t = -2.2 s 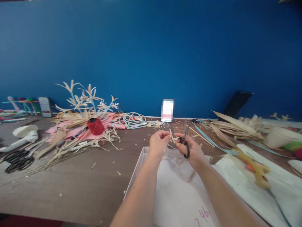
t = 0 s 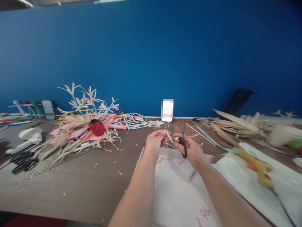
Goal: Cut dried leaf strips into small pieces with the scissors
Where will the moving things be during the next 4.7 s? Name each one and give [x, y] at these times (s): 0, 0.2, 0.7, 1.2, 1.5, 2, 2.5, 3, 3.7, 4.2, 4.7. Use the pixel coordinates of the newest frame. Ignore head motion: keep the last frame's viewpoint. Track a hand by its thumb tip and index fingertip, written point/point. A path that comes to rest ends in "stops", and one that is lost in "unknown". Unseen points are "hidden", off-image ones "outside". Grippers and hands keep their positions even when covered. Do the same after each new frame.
black-handled scissors: [183, 140] [185, 139] [191, 135] [190, 135] [190, 135] [194, 134] [194, 133] [198, 134] [190, 136] stops
small dried leaf piece: [169, 136] [170, 136] [164, 158] [161, 160] stops
small dried leaf piece: [182, 161] [182, 161] [182, 161] [182, 161] [182, 161] [182, 161] [181, 160] [171, 135] [179, 139] stops
left hand: [167, 131]/[168, 133] [168, 131]/[168, 133] [168, 152]/[169, 154] [155, 157]/[159, 158] [158, 161]/[157, 161] [176, 161]/[179, 163] [176, 162]/[177, 163] [175, 140]/[174, 140] [176, 140]/[177, 140] [177, 142]/[176, 145] [181, 147]/[180, 143]
right hand: [174, 143]/[174, 135] [177, 140]/[177, 134] [182, 137]/[183, 132] [181, 137]/[182, 132] [181, 138]/[181, 133] [184, 135]/[185, 131] [185, 135]/[186, 131] [188, 135]/[190, 128] [181, 139]/[182, 132] stops

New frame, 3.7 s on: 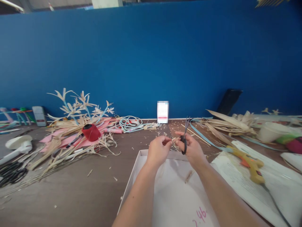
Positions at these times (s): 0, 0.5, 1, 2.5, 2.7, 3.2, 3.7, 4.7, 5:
black-handled scissors: [184, 137] [184, 137] [184, 136] [169, 148] stops
small dried leaf piece: [174, 141] [173, 141] [175, 142] [161, 133] stops
left hand: [171, 142]/[172, 142] [172, 144]/[172, 146] [176, 149]/[175, 145] [162, 134]/[162, 134] [163, 134]/[162, 134] [162, 134]/[162, 134] [164, 135]/[163, 136] [161, 132]/[160, 133] [160, 133]/[159, 133]
right hand: [176, 140]/[176, 133] [175, 140]/[175, 133] [177, 139]/[176, 133] [165, 153]/[161, 145] [165, 153]/[161, 146] [165, 152]/[161, 146] [165, 151]/[162, 146] [164, 151]/[161, 147] [164, 153]/[163, 153]

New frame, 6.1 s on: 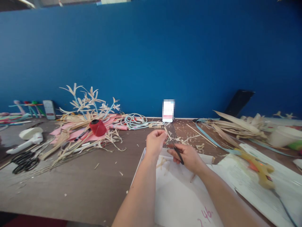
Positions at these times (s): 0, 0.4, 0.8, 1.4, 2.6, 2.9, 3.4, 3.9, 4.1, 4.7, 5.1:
black-handled scissors: [176, 148] [186, 140] [192, 137] [192, 137] [194, 136] [194, 136] [192, 136] [178, 147] [178, 147] [178, 146] [191, 137]
small dried leaf piece: [168, 133] [173, 139] [179, 142] [178, 142] [182, 142] [182, 143] [181, 141] [169, 133] [169, 134] [170, 134] [177, 139]
left hand: [167, 132]/[167, 133] [174, 139]/[173, 139] [177, 146]/[177, 144] [176, 144]/[176, 142] [180, 149]/[181, 145] [181, 147]/[181, 145] [180, 143]/[178, 143] [170, 133]/[169, 134] [170, 133]/[170, 133] [171, 133]/[170, 134] [177, 138]/[175, 134]
right hand: [170, 151]/[167, 147] [178, 140]/[177, 135] [183, 139]/[184, 131] [183, 138]/[182, 133] [185, 138]/[186, 130] [185, 137]/[186, 130] [183, 139]/[183, 132] [173, 149]/[168, 145] [173, 148]/[168, 145] [173, 149]/[168, 146] [183, 140]/[183, 129]

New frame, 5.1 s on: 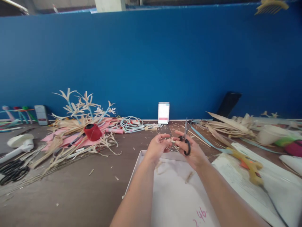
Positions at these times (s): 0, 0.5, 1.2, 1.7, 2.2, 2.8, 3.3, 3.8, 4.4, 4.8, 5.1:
black-handled scissors: [185, 138] [184, 139] [173, 146] [173, 147] [180, 141] [183, 140] [185, 138] [180, 141] [174, 146] [185, 140] [185, 139]
small dried leaf piece: [172, 141] [174, 142] [166, 135] [166, 135] [167, 137] [174, 143] [172, 141] [169, 139] [167, 136] [173, 143] [174, 144]
left hand: [172, 140]/[170, 136] [176, 143]/[174, 145] [166, 136]/[166, 135] [166, 137]/[166, 135] [168, 137]/[168, 137] [175, 147]/[174, 143] [172, 143]/[171, 145] [170, 139]/[169, 140] [166, 137]/[167, 135] [174, 141]/[170, 142] [175, 143]/[172, 144]
right hand: [177, 141]/[177, 130] [177, 141]/[176, 133] [168, 150]/[164, 146] [168, 150]/[164, 147] [173, 142]/[171, 138] [176, 142]/[175, 135] [177, 141]/[177, 134] [172, 144]/[172, 137] [169, 148]/[165, 145] [177, 142]/[176, 130] [177, 142]/[176, 131]

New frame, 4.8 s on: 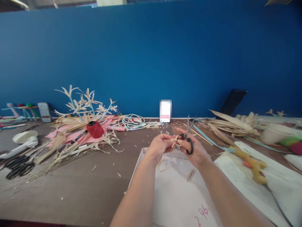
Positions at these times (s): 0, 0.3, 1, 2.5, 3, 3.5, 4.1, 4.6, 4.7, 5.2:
black-handled scissors: [187, 137] [188, 137] [186, 138] [175, 147] [186, 137] [190, 135] [190, 135] [189, 136] [189, 136] [182, 141]
small dried leaf piece: [176, 141] [176, 141] [176, 140] [166, 134] [174, 138] [177, 141] [174, 138] [173, 137] [173, 137] [171, 137]
left hand: [176, 139]/[172, 139] [177, 141]/[174, 142] [178, 142]/[174, 143] [166, 133]/[166, 133] [173, 141]/[172, 135] [175, 142]/[174, 145] [170, 137]/[170, 137] [174, 138]/[169, 133] [175, 138]/[168, 133] [172, 135]/[171, 136]
right hand: [179, 139]/[179, 128] [180, 139]/[178, 129] [178, 140]/[177, 132] [169, 149]/[165, 146] [178, 140]/[177, 132] [182, 137]/[182, 130] [181, 139]/[181, 131] [180, 138]/[182, 130] [180, 138]/[182, 130] [175, 142]/[175, 134]

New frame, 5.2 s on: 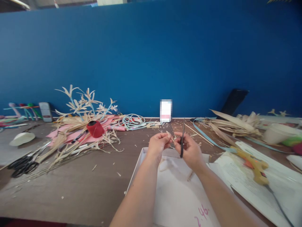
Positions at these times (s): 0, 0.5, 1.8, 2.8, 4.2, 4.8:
black-handled scissors: [182, 141] [181, 140] [190, 135] [188, 137] [177, 147] [174, 142]
small dried leaf piece: [171, 137] [171, 137] [179, 142] [162, 123] hidden hidden
left hand: [173, 135]/[171, 136] [171, 136]/[171, 135] [178, 147]/[178, 145] [162, 129]/[161, 127] [175, 138]/[179, 138] [171, 136]/[174, 135]
right hand: [175, 142]/[176, 134] [173, 144]/[173, 135] [182, 137]/[183, 130] [180, 139]/[187, 134] [180, 151]/[177, 143] [175, 147]/[173, 133]

